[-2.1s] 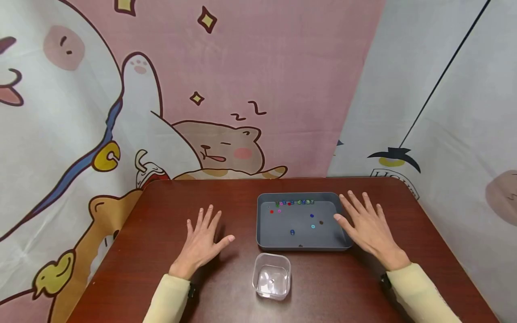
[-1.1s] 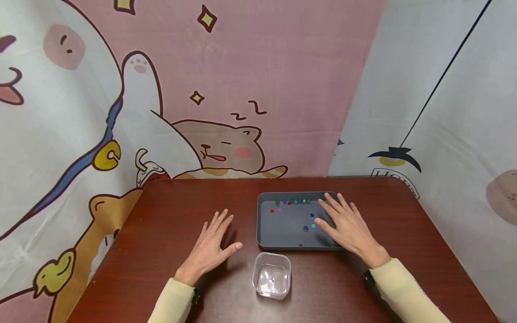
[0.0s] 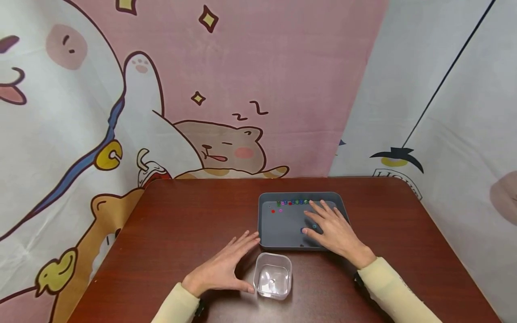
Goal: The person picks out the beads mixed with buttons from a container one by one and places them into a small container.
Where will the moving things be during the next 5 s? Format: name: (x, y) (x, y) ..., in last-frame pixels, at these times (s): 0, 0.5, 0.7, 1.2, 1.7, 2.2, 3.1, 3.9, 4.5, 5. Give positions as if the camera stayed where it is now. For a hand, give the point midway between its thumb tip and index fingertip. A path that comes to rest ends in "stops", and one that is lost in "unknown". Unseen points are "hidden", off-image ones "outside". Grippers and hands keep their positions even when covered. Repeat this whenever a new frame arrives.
blue glass bead: (303, 231) (303, 231) (303, 231) (303, 231) (303, 231) (306, 230) (306, 228) (294, 243) (287, 257) (284, 268)
left hand: (263, 265) (269, 273) (269, 274) (270, 270) (276, 270) stops
right hand: (310, 222) (309, 225) (309, 226) (309, 230) (305, 232) (309, 235) (308, 233) (298, 247) (290, 261) (287, 272)

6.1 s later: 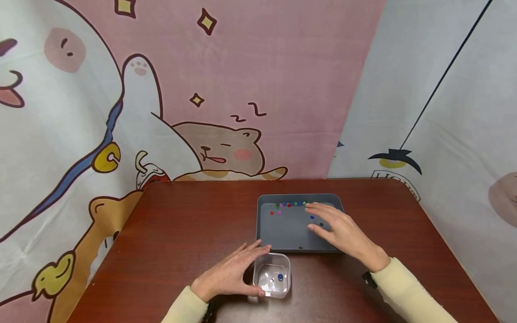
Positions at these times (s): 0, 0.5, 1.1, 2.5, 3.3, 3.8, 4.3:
dark green glass bead: (309, 204) (309, 204) (309, 204) (308, 206) (310, 211) (311, 208) (307, 214)
right hand: (313, 219) (314, 210) (314, 207) (313, 209) (315, 212) (317, 210) (312, 217)

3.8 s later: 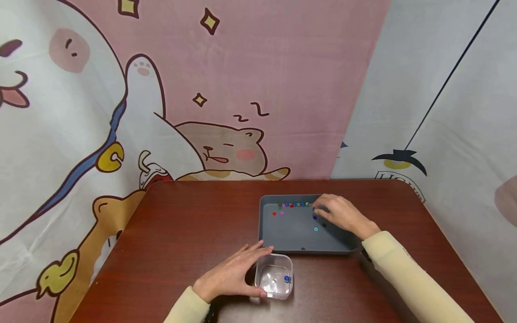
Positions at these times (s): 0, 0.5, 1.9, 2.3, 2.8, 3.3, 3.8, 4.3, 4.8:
dark green glass bead: (314, 209) (310, 215) (286, 265) (284, 273) (263, 275) stops
right hand: (320, 210) (315, 218) (289, 269) (288, 276) (290, 268) (309, 225) (312, 210) stops

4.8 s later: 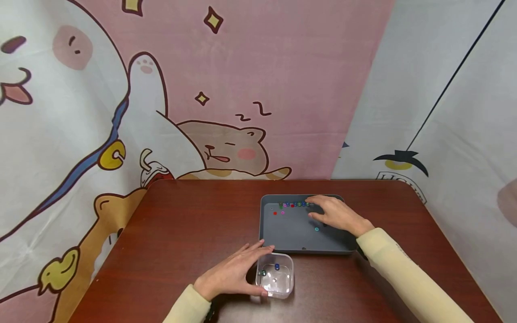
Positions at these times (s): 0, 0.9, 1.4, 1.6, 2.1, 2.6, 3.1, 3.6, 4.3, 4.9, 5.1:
light green glass bead: (308, 204) (305, 205) (304, 205) (305, 207) (307, 212) (309, 215) (313, 214) (314, 218) (306, 231) (294, 249) (289, 256)
right hand: (313, 209) (313, 209) (312, 212) (312, 213) (312, 215) (315, 217) (318, 216) (319, 222) (312, 236) (298, 253) (292, 259)

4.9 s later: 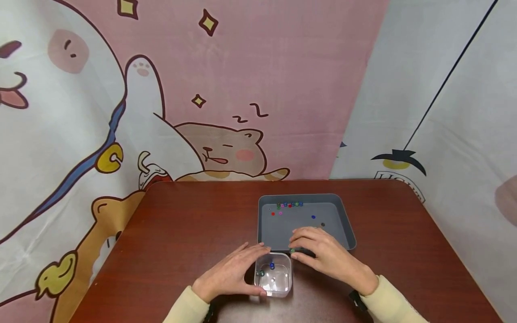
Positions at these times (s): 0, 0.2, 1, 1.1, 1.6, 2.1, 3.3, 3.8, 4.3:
light green glass bead: (292, 250) (287, 257) (285, 279) stops
right hand: (295, 254) (290, 260) (284, 273) (285, 272) (298, 241) (308, 215) (305, 203) stops

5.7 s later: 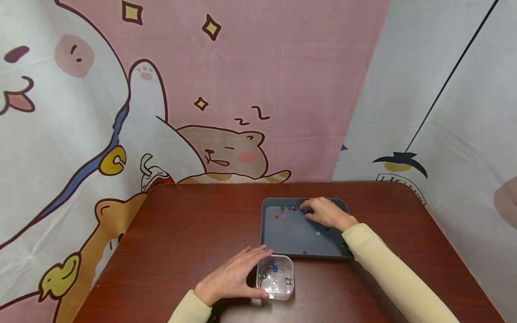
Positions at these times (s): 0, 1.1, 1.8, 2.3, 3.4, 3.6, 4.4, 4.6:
blue glass bead: (304, 211) (303, 212) (306, 201) (305, 208) (289, 249) (286, 261) (282, 278) (282, 279)
right hand: (308, 213) (308, 213) (311, 203) (310, 211) (294, 253) (291, 264) (287, 282) (286, 282)

